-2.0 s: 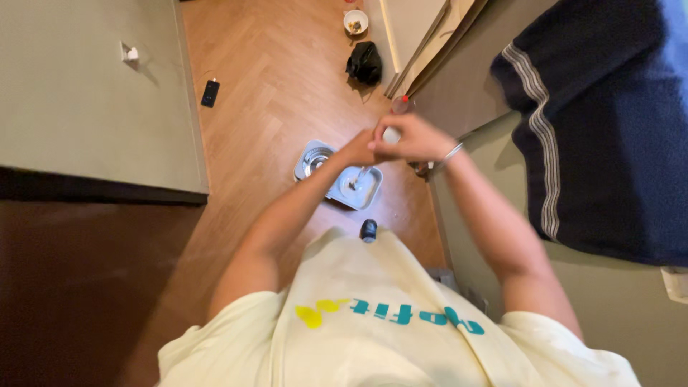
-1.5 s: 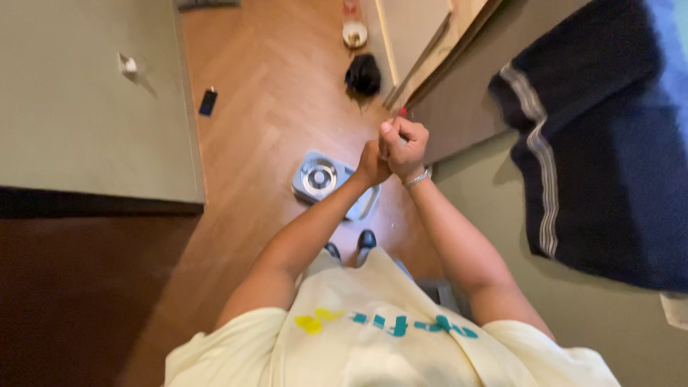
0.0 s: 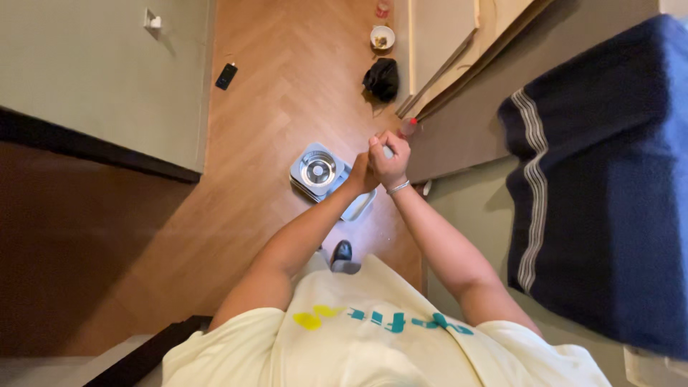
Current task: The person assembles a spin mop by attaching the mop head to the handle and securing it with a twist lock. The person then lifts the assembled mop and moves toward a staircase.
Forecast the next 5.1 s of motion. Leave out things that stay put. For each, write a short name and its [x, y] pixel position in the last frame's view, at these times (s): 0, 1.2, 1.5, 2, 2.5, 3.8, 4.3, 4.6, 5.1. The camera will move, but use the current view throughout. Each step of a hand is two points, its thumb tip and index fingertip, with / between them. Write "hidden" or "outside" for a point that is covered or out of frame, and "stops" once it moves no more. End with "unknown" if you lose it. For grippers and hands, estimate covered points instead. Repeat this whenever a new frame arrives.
spin mop with metal pole and white grip: [373, 169] [381, 171] [370, 190] [372, 170] [383, 164] [383, 162] [366, 191] [370, 163] [374, 165]
left hand: [389, 164]/[387, 158] [396, 168]/[391, 164] [384, 184]/[382, 174] [405, 155]/[410, 134] [400, 161]/[400, 152] [398, 159]/[399, 151] [383, 188]/[382, 178] [395, 149]/[395, 131] [386, 161]/[384, 156]
right hand: [374, 138]/[380, 154] [391, 140]/[391, 163] [373, 164]/[373, 181] [385, 119]/[390, 131] [392, 127]/[396, 143] [382, 129]/[390, 143] [361, 172]/[368, 179] [373, 125]/[381, 119] [374, 128]/[379, 147]

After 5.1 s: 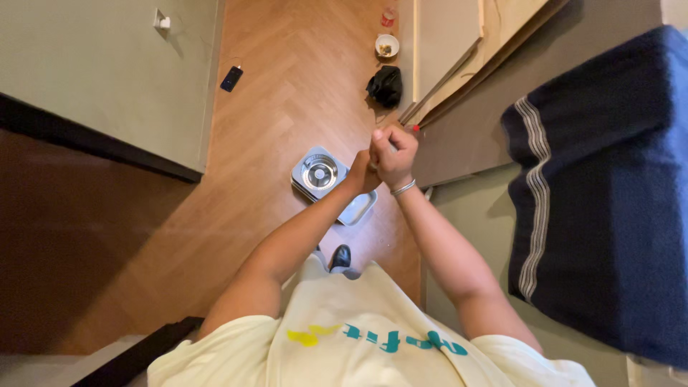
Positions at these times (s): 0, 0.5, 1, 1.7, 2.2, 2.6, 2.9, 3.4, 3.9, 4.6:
spin mop with metal pole and white grip: [376, 169] [366, 186] [373, 166] [370, 190] [373, 161] [379, 169] [374, 184] [367, 176] [380, 173] [364, 185]
left hand: [388, 166]/[387, 161] [379, 186]/[374, 176] [402, 155]/[402, 141] [384, 191]/[384, 182] [399, 149]/[399, 131] [396, 169]/[392, 164] [388, 182]/[385, 174] [394, 169]/[394, 144] [397, 170]/[395, 163] [378, 182]/[376, 172]
right hand: [378, 131]/[382, 150] [361, 162]/[363, 170] [385, 110]/[390, 126] [367, 169]/[370, 175] [377, 127]/[389, 124] [385, 134]/[391, 155] [377, 156]/[379, 175] [362, 155]/[377, 163] [384, 140]/[389, 159] [355, 164]/[362, 172]

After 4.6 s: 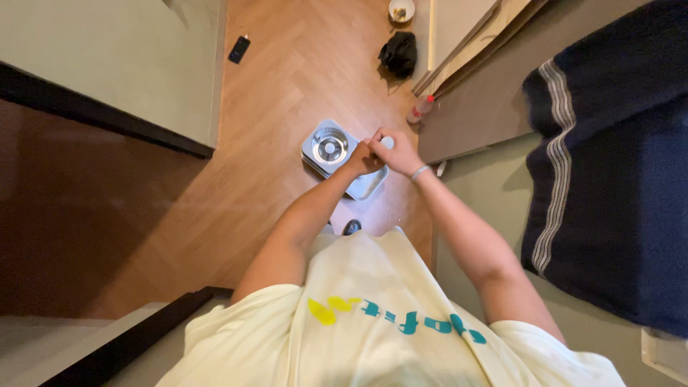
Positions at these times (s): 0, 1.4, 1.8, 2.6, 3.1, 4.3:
spin mop with metal pole and white grip: [375, 159] [388, 155] [416, 141] [444, 142] [444, 139] [449, 131]
left hand: [390, 155]/[388, 145] [406, 159]/[409, 146] [413, 161]/[413, 155] [445, 154]/[439, 158] [451, 154]/[440, 158] [457, 147]/[449, 145]
right hand: [366, 137]/[373, 145] [384, 131]/[391, 144] [471, 56]/[469, 85] [463, 100]/[456, 132] [464, 95]/[457, 125] [475, 80]/[469, 115]

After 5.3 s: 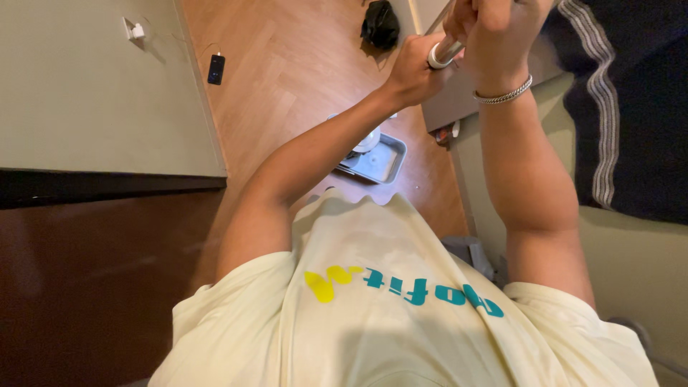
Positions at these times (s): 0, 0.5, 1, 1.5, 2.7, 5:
spin mop with metal pole and white grip: [432, 60] [392, 79] [391, 91] [414, 82] [416, 85] [395, 83]
left hand: [450, 62]/[458, 54] [410, 83]/[403, 79] [408, 91]/[405, 90] [433, 80]/[424, 82] [448, 89]/[444, 73] [401, 94]/[407, 74]
right hand: outside/[476, 26] [397, 22]/[407, 49] [393, 43]/[406, 70] [441, 20]/[444, 48] [452, 19]/[451, 49] [431, 12]/[430, 39]

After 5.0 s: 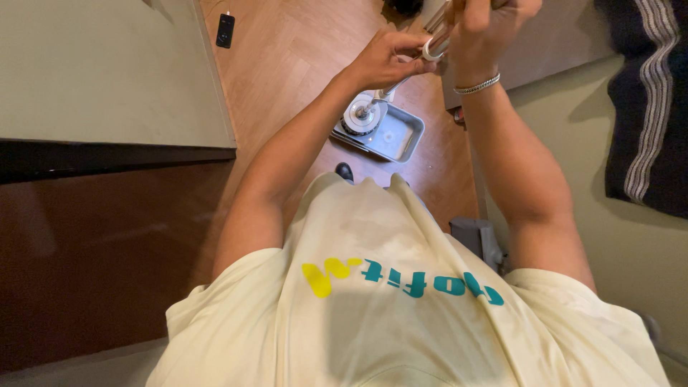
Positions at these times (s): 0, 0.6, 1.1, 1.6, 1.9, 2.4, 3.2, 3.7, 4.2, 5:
spin mop with metal pole and white grip: [426, 56] [415, 55] [408, 44] [465, 4] [433, 47] [398, 78] [393, 50] [395, 52] [388, 48] [388, 59]
left hand: [430, 68]/[438, 46] [446, 58]/[428, 55] outside [506, 5]/outside [490, 62]/[486, 50] [419, 81]/[411, 82] [436, 5]/outside outside [420, 12]/outside [417, 31]/[415, 14]

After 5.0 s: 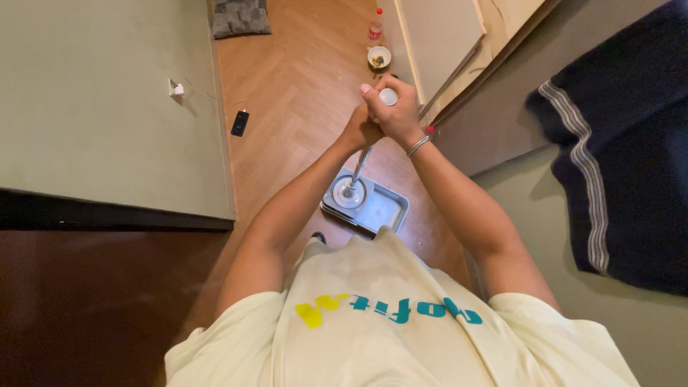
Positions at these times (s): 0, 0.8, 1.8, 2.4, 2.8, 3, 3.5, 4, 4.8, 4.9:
left hand: [393, 126]/[391, 114] [415, 130]/[411, 123] [402, 126]/[402, 118] [395, 124]/[397, 114] [395, 130]/[396, 121] [396, 131]/[399, 119] [396, 129]/[400, 118] [398, 127]/[399, 117] [404, 140]/[409, 129] [405, 141]/[409, 130]
right hand: [364, 89]/[376, 102] [405, 76]/[402, 100] [382, 87]/[391, 100] [374, 90]/[382, 97] [374, 95]/[382, 105] [374, 95]/[382, 104] [375, 91]/[383, 102] [373, 90]/[381, 99] [384, 102]/[390, 112] [384, 105]/[391, 114]

